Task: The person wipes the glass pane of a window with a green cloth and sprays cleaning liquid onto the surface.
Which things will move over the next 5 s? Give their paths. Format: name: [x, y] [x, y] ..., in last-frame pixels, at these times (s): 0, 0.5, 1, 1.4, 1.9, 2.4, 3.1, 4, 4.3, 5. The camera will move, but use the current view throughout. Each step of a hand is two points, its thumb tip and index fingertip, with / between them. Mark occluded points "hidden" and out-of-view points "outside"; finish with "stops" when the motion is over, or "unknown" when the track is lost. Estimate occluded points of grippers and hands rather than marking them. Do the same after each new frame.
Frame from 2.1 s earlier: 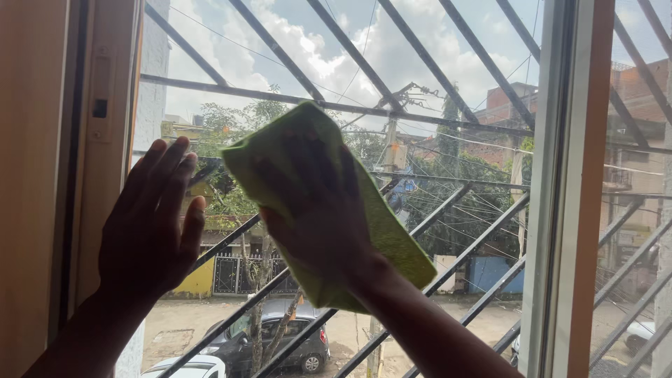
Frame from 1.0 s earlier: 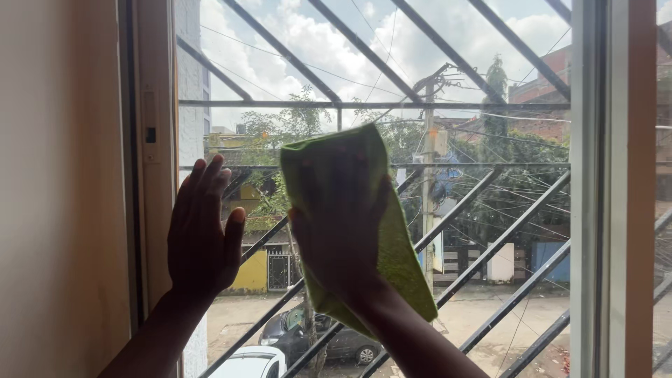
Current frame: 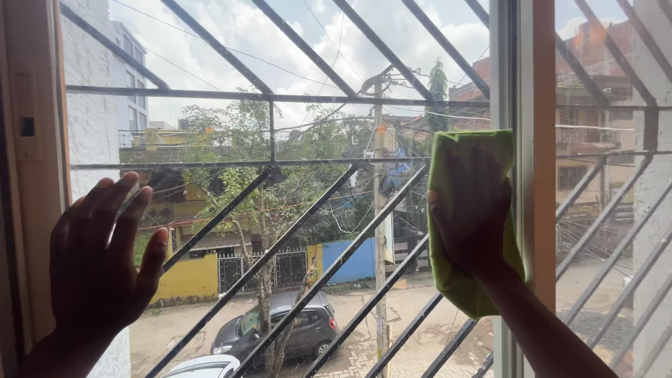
green cloth: [475, 218] [381, 234] [295, 241] [295, 222] [275, 291] [383, 248] [434, 244] [397, 284] [448, 236] [427, 248]
left hand: [163, 232]/[143, 192] [168, 231]/[147, 192] [161, 236]/[143, 197] [155, 242]/[134, 199] [168, 255]/[128, 212] [210, 270]/[185, 219] [274, 318]/[262, 265] stops
right hand: [433, 197]/[471, 154] [333, 211]/[364, 169] [239, 254]/[238, 203] [243, 199]/[264, 156] [219, 319]/[200, 280] [339, 231]/[361, 190] [391, 238]/[410, 195] [346, 306]/[339, 263] [406, 231]/[418, 187] [386, 233]/[407, 195]

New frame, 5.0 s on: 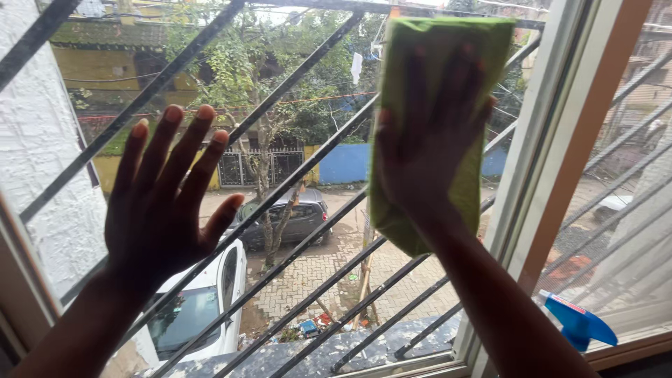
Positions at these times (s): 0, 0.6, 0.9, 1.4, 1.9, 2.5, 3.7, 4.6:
green cloth: [436, 131] [454, 160] [387, 147] [430, 191] [245, 194] [200, 243] [360, 279] [425, 242]
left hand: [241, 197]/[219, 131] [241, 201]/[218, 134] [238, 200]/[213, 136] [144, 211]/[113, 153] [116, 209]/[75, 156] [96, 260]/[36, 176] [141, 306]/[111, 271] [209, 255]/[194, 212]
right hand: [387, 109]/[422, 57] [408, 150]/[438, 94] [338, 135]/[357, 80] [381, 188]/[406, 136] [183, 213]/[160, 159] [132, 268]/[103, 222] [327, 261]/[358, 220] [388, 230]/[421, 183]

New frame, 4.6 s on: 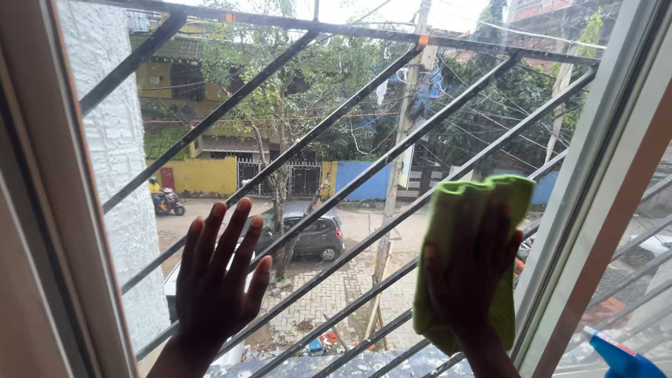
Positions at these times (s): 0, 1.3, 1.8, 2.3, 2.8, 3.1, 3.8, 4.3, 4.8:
green cloth: [470, 262] [524, 276] [530, 231] [492, 298] [372, 271] [348, 321] [257, 296] [251, 367] [307, 317]
left hand: [264, 257]/[257, 216] [358, 260]/[360, 223] [358, 268]/[360, 230] [287, 271]/[291, 238] [264, 275]/[255, 244] [223, 288]/[210, 256] [164, 323]/[117, 277] [182, 310]/[154, 264] [180, 326]/[153, 277]
right hand: [432, 247]/[469, 204] [493, 257]/[538, 223] [493, 212]/[543, 174] [467, 276]/[506, 244] [323, 275]/[334, 235] [306, 333]/[292, 301] [202, 313]/[193, 269] [201, 377]/[179, 345] [262, 317]/[256, 282]

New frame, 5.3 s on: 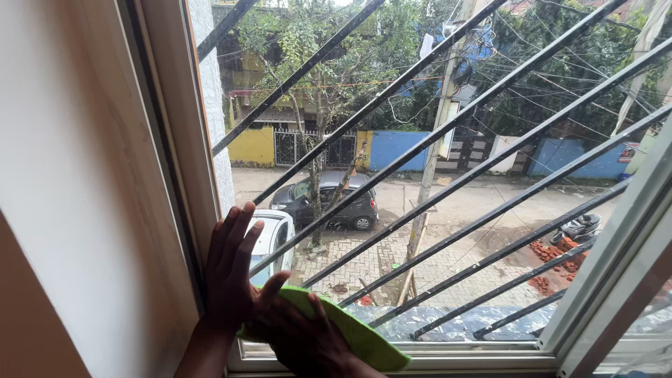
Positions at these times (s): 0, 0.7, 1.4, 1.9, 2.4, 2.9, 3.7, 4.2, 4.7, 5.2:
green cloth: [320, 328] [453, 291] [399, 311] [502, 290] [429, 314] [490, 259] [504, 254] [465, 332] [478, 265] [511, 314]
left hand: [290, 270]/[259, 220] [271, 245]/[263, 220] [334, 261]/[327, 231] [346, 271]/[338, 240] [335, 263]/[327, 234] [331, 264]/[323, 235] [335, 265]/[325, 235] [379, 261]/[374, 229] [379, 261]/[373, 229] [421, 276]/[419, 244]
right hand: [278, 342]/[258, 319] [412, 288]/[431, 249] [360, 321]/[360, 286] [463, 281]/[508, 255] [388, 308]/[406, 274] [447, 250]/[485, 217] [459, 250]/[498, 223] [422, 317]/[440, 285] [427, 254]/[458, 220] [468, 300]/[507, 269]

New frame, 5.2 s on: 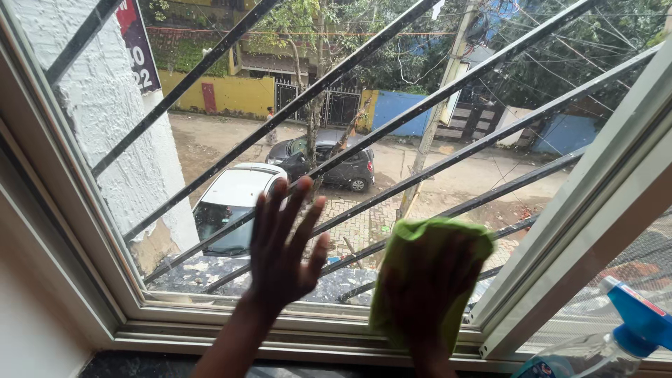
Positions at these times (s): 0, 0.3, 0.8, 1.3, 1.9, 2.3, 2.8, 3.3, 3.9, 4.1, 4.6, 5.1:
green cloth: [428, 283] [442, 233] [447, 285] [399, 268] [483, 262] [453, 287] [411, 268] [459, 292] [379, 265] [373, 296] [385, 255] [356, 295]
left hand: [325, 234]/[321, 196] [336, 231]/[329, 196] [334, 234]/[325, 200] [334, 238]/[325, 204] [334, 236]/[326, 205] [332, 237]/[326, 205] [334, 234]/[327, 203] [330, 237]/[323, 206] [323, 241]/[322, 212] [318, 242]/[320, 213] [249, 212]/[243, 180] [247, 217]/[248, 186]
right hand: [388, 265]/[434, 234] [399, 218]/[439, 183] [407, 271]/[447, 245] [361, 264]/[379, 234] [450, 250]/[505, 225] [439, 271]/[498, 262] [367, 270]/[376, 235] [437, 245]/[498, 233] [331, 245]/[365, 213] [332, 283]/[358, 251] [350, 248]/[394, 219] [327, 284]/[354, 255]

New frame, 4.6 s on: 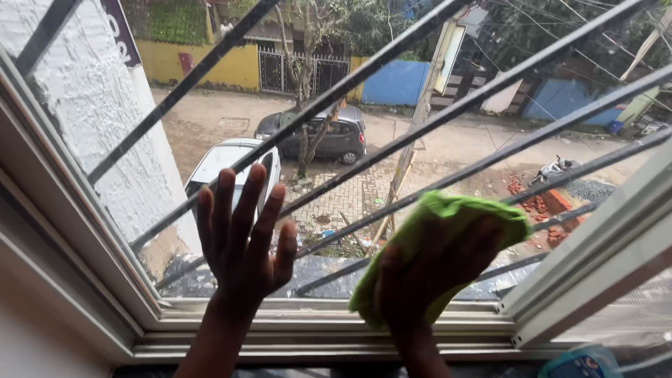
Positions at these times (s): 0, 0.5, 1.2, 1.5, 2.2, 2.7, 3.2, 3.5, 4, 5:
green cloth: [436, 257] [404, 299] [391, 285] [307, 285] [299, 257] [224, 303] [280, 288] [321, 314] [276, 267] [285, 312]
left hand: [285, 218]/[279, 183] [282, 223]/[282, 188] [208, 244]/[183, 213] [208, 250]/[189, 219] [177, 280]/[148, 245] [159, 305]/[104, 265] [189, 259]/[170, 217] [194, 253]/[171, 214] [178, 252]/[175, 217] [182, 251]/[175, 217]
right hand: [393, 249]/[446, 218] [366, 285]/[402, 259] [348, 278]/[380, 247] [268, 303]/[257, 268] [259, 255]/[276, 213] [184, 330]/[173, 296] [239, 296]/[248, 251] [287, 316]/[303, 278] [234, 265]/[263, 231] [262, 313]/[265, 280]

